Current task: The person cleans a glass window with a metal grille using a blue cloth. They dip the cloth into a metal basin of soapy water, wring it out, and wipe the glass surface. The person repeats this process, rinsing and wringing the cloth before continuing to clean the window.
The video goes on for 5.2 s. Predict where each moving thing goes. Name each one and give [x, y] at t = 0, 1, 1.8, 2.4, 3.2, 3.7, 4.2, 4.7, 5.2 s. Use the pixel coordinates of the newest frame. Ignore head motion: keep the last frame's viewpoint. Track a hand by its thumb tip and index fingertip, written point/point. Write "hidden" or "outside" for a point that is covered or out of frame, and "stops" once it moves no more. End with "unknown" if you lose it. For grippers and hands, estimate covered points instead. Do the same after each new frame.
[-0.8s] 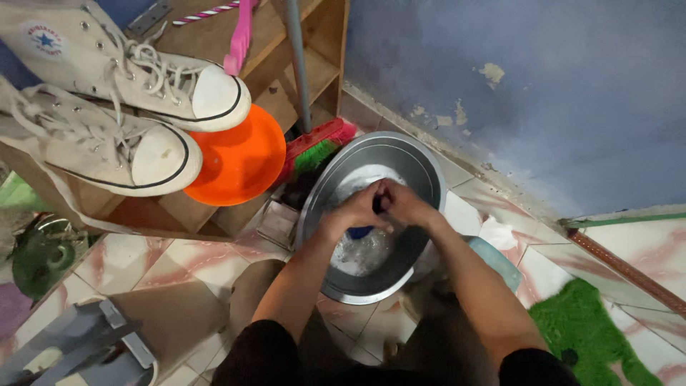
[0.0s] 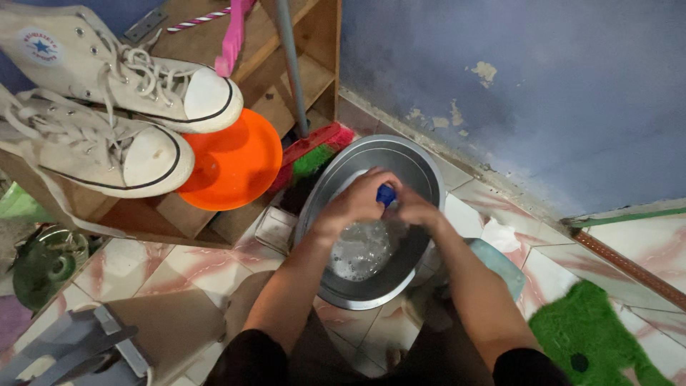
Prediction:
blue and dark grey cloth: [386, 196] [382, 202] [387, 192] [370, 201] [374, 204] [372, 206] [377, 204] [375, 204] [371, 209]
left hand: [383, 205]/[397, 185] [370, 226]/[396, 189] [367, 199]/[386, 172] [366, 205]/[365, 197] [363, 212]/[363, 210] [367, 215]/[367, 202] [370, 200]/[371, 192] [365, 202]/[364, 196] [369, 224]/[368, 215]
right hand: [385, 217]/[379, 185] [377, 227]/[369, 218] [382, 210]/[385, 210] [376, 198]/[377, 190] [378, 205]/[379, 199] [378, 208]/[380, 197] [370, 222]/[377, 219] [374, 209]/[380, 198] [376, 206]/[374, 201]

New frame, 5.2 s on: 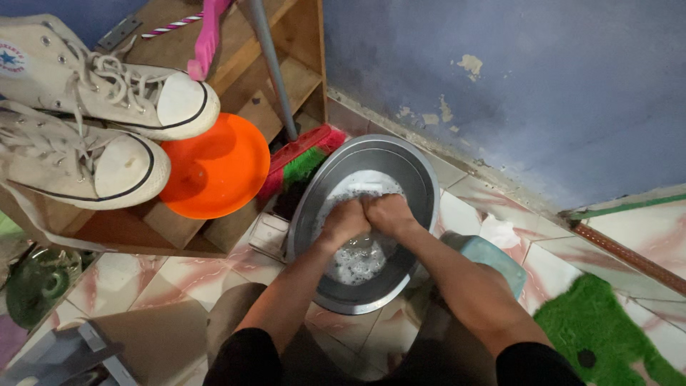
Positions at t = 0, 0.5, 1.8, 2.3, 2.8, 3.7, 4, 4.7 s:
blue and dark grey cloth: [366, 211] [365, 210] outside hidden hidden hidden hidden hidden
left hand: [364, 226]/[363, 218] [364, 226]/[363, 216] outside unknown
right hand: [371, 208]/[369, 203] [369, 209]/[370, 200] outside unknown

